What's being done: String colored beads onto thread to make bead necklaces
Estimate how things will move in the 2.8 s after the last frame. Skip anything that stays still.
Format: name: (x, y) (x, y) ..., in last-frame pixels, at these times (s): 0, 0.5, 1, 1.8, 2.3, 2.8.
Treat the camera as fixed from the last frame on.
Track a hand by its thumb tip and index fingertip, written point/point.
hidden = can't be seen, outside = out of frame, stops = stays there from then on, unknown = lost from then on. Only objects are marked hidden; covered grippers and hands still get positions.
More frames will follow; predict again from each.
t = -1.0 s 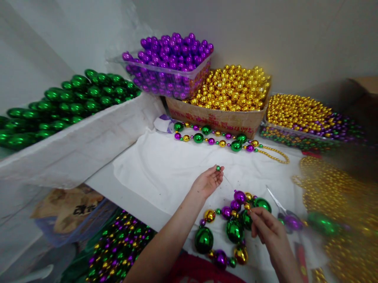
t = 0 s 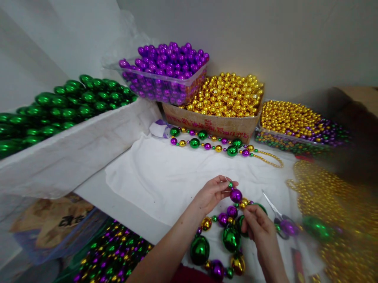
purple, green and gold bead necklace: (226, 234) (225, 233) (224, 237) (233, 236) (229, 235) (235, 228)
small green bead: (230, 186) (221, 176) hidden hidden hidden hidden
long beading needle: (234, 193) (215, 171) (214, 164) (276, 152) (333, 141) hidden
left hand: (229, 183)/(228, 181) (214, 161)/(214, 165) (220, 166)/(218, 170) (253, 179)/(255, 175) (230, 182)/(230, 188) (210, 157)/(209, 163)
right hand: (244, 209)/(243, 212) (230, 197)/(233, 177) (230, 187)/(225, 189) (257, 157)/(253, 159) (313, 159)/(310, 160) (346, 203)/(344, 211)

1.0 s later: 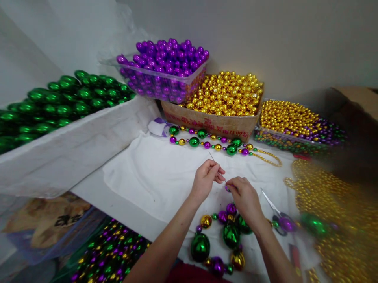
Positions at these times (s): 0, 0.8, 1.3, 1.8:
purple, green and gold bead necklace: (224, 234) (235, 233) (229, 233) (236, 225)
long beading needle: (215, 163) (277, 151) (332, 141) hidden
left hand: (221, 165)/(219, 169) (254, 177)/(255, 174) (231, 181)/(230, 186) (211, 155)/(210, 162)
right hand: (230, 185)/(225, 187) (259, 156)/(254, 157) (312, 158)/(309, 159) (342, 200)/(341, 208)

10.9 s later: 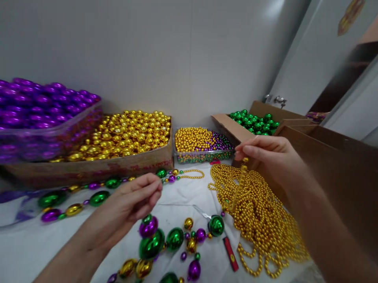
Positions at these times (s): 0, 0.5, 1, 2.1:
purple, green and gold bead necklace: (171, 248) (162, 259) (159, 270) (160, 279)
left hand: (165, 184)/(160, 191) (207, 179)/(204, 187) (176, 192)/(172, 201) (170, 212)/(165, 221)
right hand: (243, 150)/(238, 152) (211, 137)/(208, 145) (251, 125)/(249, 129) (172, 229)/(177, 223)

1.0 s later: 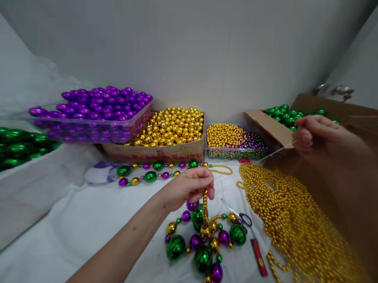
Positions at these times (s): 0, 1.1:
purple, green and gold bead necklace: (204, 240) (200, 248)
left hand: (215, 180)/(211, 187) (207, 196)/(202, 203)
right hand: (306, 119)/(302, 124) (209, 211)/(211, 207)

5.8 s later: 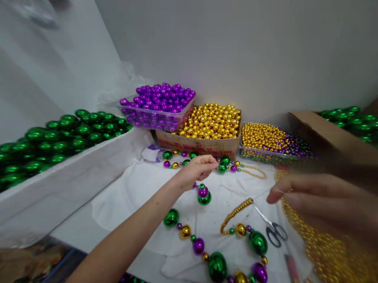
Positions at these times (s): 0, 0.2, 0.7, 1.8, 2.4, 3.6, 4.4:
purple, green and gold bead necklace: (216, 240) (215, 233) (221, 230) (223, 228) (215, 223) (212, 225) (217, 223)
black-handled scissors: (269, 226) (269, 226) (269, 226) (269, 226) (269, 226) (304, 257) (279, 227)
left hand: (220, 167)/(216, 170) (231, 176)/(226, 180) (248, 186)/(243, 192) (249, 210)/(245, 216) (253, 212)/(249, 215) (245, 203)/(242, 202) (249, 203)/(245, 203)
right hand: (285, 205)/(272, 210) (248, 198)/(246, 207) (264, 182)/(259, 185) (254, 212)/(252, 220) (284, 199)/(277, 200) (307, 272)/(295, 256) (283, 228)/(270, 227)

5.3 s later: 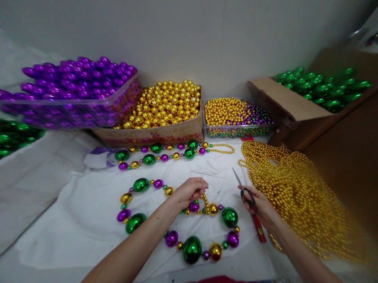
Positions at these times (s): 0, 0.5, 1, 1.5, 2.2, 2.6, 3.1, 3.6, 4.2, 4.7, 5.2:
purple, green and gold bead necklace: (177, 220) (176, 223) (170, 230) (170, 229) (172, 224) (173, 224) (169, 227) (170, 227) (172, 229) (171, 229) (174, 227)
black-handled scissors: (243, 190) (235, 183) (231, 187) stops
left hand: (209, 186)/(206, 187) (201, 180)/(199, 183) (196, 180)/(196, 182) (198, 188)/(197, 191) (206, 199)/(205, 203) (199, 193)/(198, 196) (198, 187)/(196, 191) (201, 194)/(199, 199) (202, 200)/(200, 204) (201, 204)/(200, 206) (203, 215)/(205, 212)
right hand: (243, 192)/(238, 188) (237, 187)/(235, 185) (193, 186)/(196, 182) (212, 193)/(213, 196) (217, 189)/(219, 194) (220, 196)/(219, 202) (207, 194)/(210, 199) (201, 200)/(201, 208) (202, 197)/(203, 200) (204, 201)/(201, 207) (210, 208)/(210, 218)

